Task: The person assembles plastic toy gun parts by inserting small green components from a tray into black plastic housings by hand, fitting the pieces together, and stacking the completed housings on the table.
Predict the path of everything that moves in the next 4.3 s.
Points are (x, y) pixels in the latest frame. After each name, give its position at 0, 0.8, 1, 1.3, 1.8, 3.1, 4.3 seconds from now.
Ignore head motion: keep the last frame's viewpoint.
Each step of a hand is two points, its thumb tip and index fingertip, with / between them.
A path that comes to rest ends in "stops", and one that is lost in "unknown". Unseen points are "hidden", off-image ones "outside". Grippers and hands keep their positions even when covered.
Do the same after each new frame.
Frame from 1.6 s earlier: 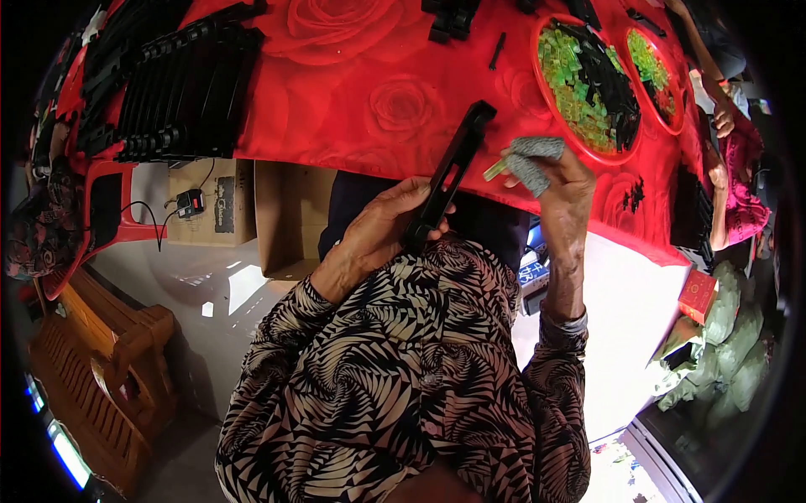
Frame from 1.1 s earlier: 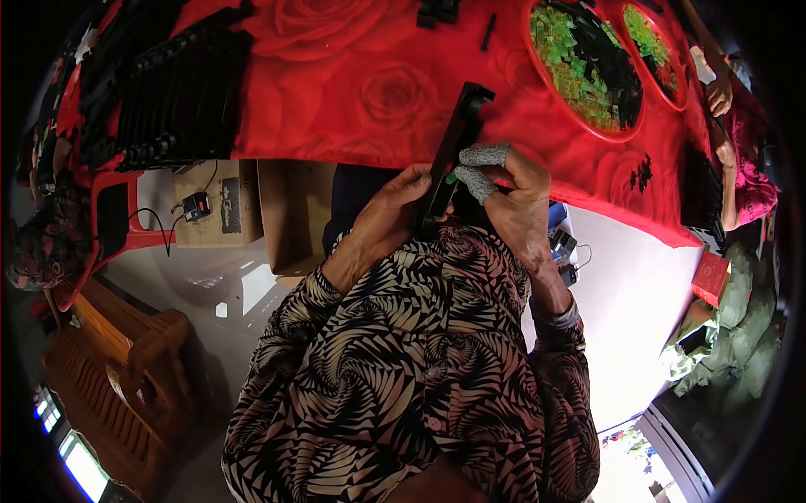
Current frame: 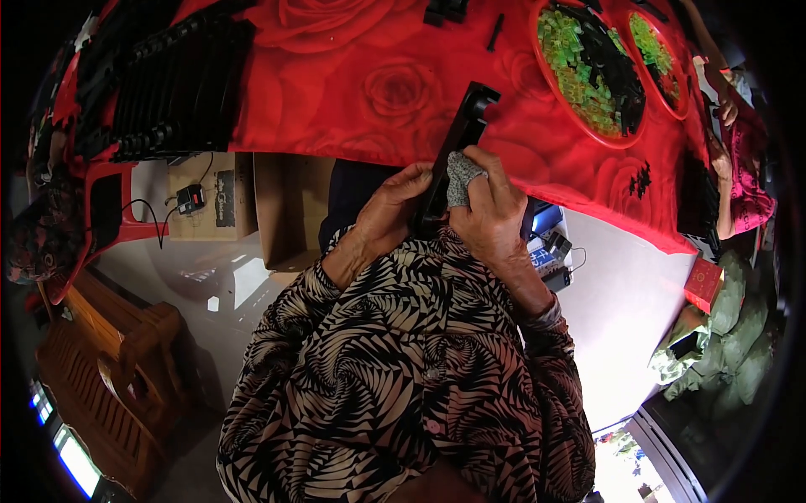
long black plastic housing: (453, 158) (451, 158) (452, 158) (452, 157) (454, 160) (420, 212) (428, 225)
left hand: (426, 170)/(442, 170) (425, 172)/(441, 168) (424, 171)/(441, 169) (423, 169)/(440, 168) (426, 174)/(441, 170) (426, 230)/(423, 221) (399, 242)/(409, 223)
right hand: (465, 192)/(468, 180) (457, 198)/(465, 199) (459, 196)/(465, 187) (460, 201)/(463, 188) (462, 204)/(460, 172) (476, 224)/(467, 205) (454, 239)/(442, 208)

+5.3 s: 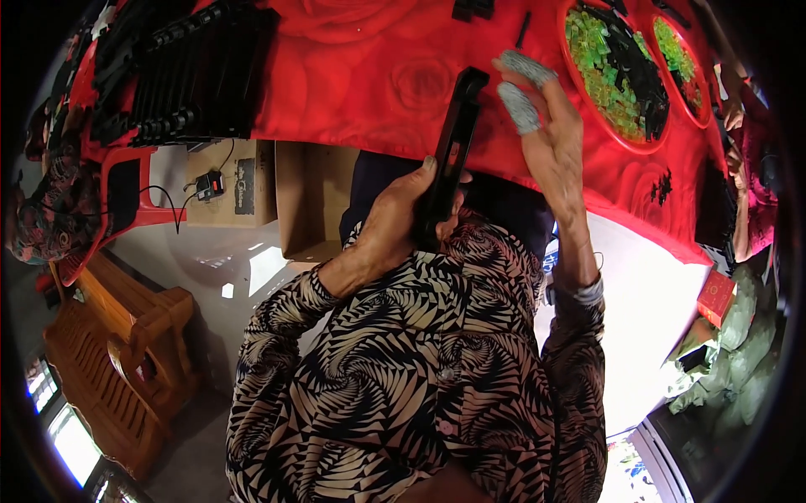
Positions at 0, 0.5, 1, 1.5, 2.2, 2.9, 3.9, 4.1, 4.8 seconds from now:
long black plastic housing: (452, 153) (462, 154) (463, 154) (479, 158) (464, 144) (467, 142) (467, 135) stops
thin black plastic strip: hidden hidden hidden hidden hidden hidden (622, 61) (567, 98) (500, 173)
left hand: (426, 157)/(465, 179) (446, 164)/(476, 181) (440, 158)/(480, 191) (453, 162)/(483, 194) (434, 149)/(468, 174) (435, 149)/(469, 175) (431, 136)/(467, 167) (424, 137)/(466, 171) (403, 189)/(412, 174)
right hand: (505, 92)/(505, 64) (475, 235)/(491, 157) (460, 223)/(487, 152) (481, 211)/(509, 147) (634, 142)/(647, 134) (634, 56)/(629, 31) (632, 80)/(643, 59) (599, 115)/(600, 82) (538, 170)/(529, 128)

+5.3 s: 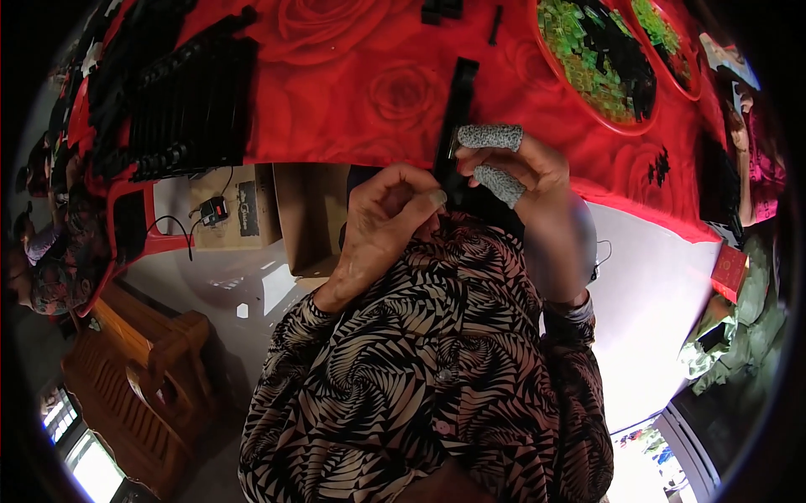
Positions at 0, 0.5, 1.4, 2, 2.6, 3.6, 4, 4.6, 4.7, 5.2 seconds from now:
long black plastic housing: (453, 136) (453, 136) (453, 136) (446, 186) (435, 192) (439, 186) (440, 185) (453, 184) stops
thin black plastic strip: (456, 184) (452, 194) (494, 178) (471, 177) (450, 197) (452, 193) (453, 198) stops
left hand: (437, 196)/(438, 193) (441, 201)/(441, 189) (395, 185)/(394, 181) (417, 188)/(440, 182) (418, 193)/(439, 186) (425, 196)/(441, 190) (438, 215)/(442, 196) (442, 203)/(438, 198) stops
right hand: (473, 183)/(468, 144) (467, 200)/(467, 162) (511, 187)/(518, 137) (492, 164)/(478, 116) (471, 180)/(464, 142) (476, 179)/(474, 123) (476, 184)/(473, 131) (499, 196)/(474, 163) (501, 199)/(477, 170) (480, 209)/(467, 162)

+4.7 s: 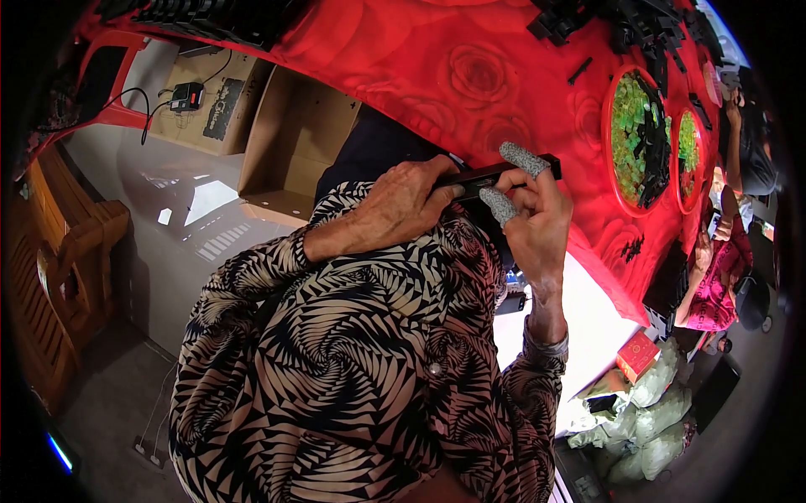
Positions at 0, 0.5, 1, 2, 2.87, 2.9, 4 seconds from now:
right hand: (509, 211)/(505, 176) (486, 211)/(499, 165) (505, 192)/(523, 156) (502, 203)/(509, 155) (499, 204)/(508, 157) (500, 205)/(508, 157) (542, 168)/(558, 153)

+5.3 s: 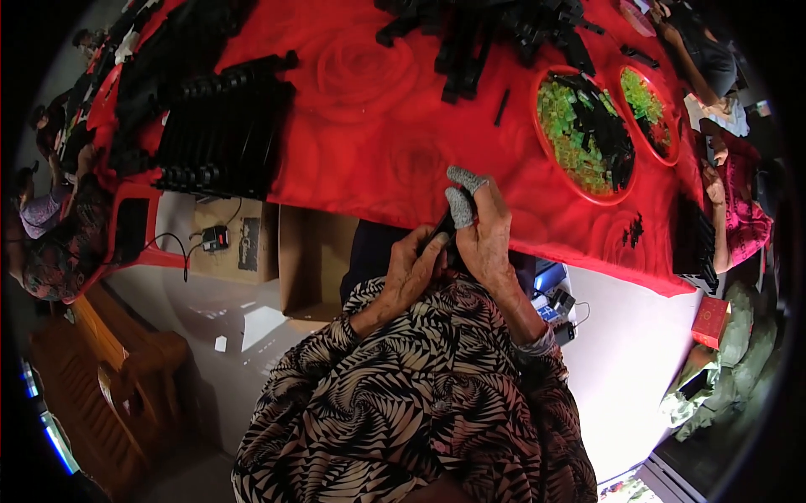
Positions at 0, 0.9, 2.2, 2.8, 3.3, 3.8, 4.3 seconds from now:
long black plastic housing: (447, 229) (439, 235) (458, 222) (454, 213) (459, 222) (462, 209) (437, 263)
left hand: (441, 236)/(443, 249) (436, 241)/(434, 254) (449, 243)/(448, 249) (444, 241)/(436, 227) (447, 245)/(437, 226) (448, 234)/(438, 214) (433, 285)/(430, 261)
right hand: (453, 195)/(457, 176) (438, 208)/(445, 191) (480, 192)/(489, 163) (473, 218)/(469, 194) (471, 216)/(469, 192) (472, 209)/(475, 184) (450, 280)/(448, 248)

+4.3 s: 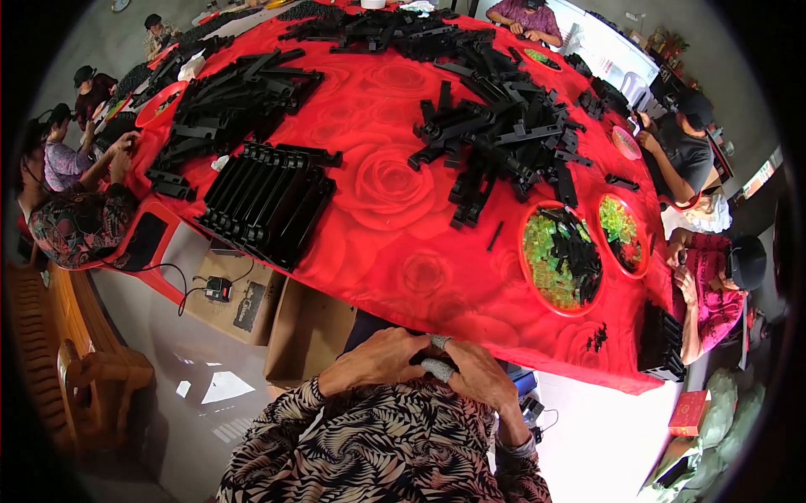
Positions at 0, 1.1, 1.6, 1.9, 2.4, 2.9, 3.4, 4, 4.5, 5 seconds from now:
long black plastic housing: (426, 356) (409, 309) (442, 320) (448, 314) (455, 315) (437, 325) (404, 316) (401, 316) (402, 329) (412, 326)
left hand: (419, 373)/(420, 353) (366, 263)/(399, 257) (446, 302)/(453, 288) (453, 296)/(459, 285) (456, 300)/(455, 293) (433, 305)/(434, 301) (365, 251)/(394, 254) (374, 261)/(400, 262) (383, 270)/(406, 276) (401, 270)/(419, 270)
right hand: (435, 370)/(436, 345) (421, 327)/(427, 313) (441, 325)/(434, 320) (443, 329)/(435, 319) (456, 327)/(438, 317) (444, 332)/(431, 325) (433, 316)/(419, 305) (410, 338)/(406, 326) (408, 348)/(401, 336) (411, 337)/(419, 314)

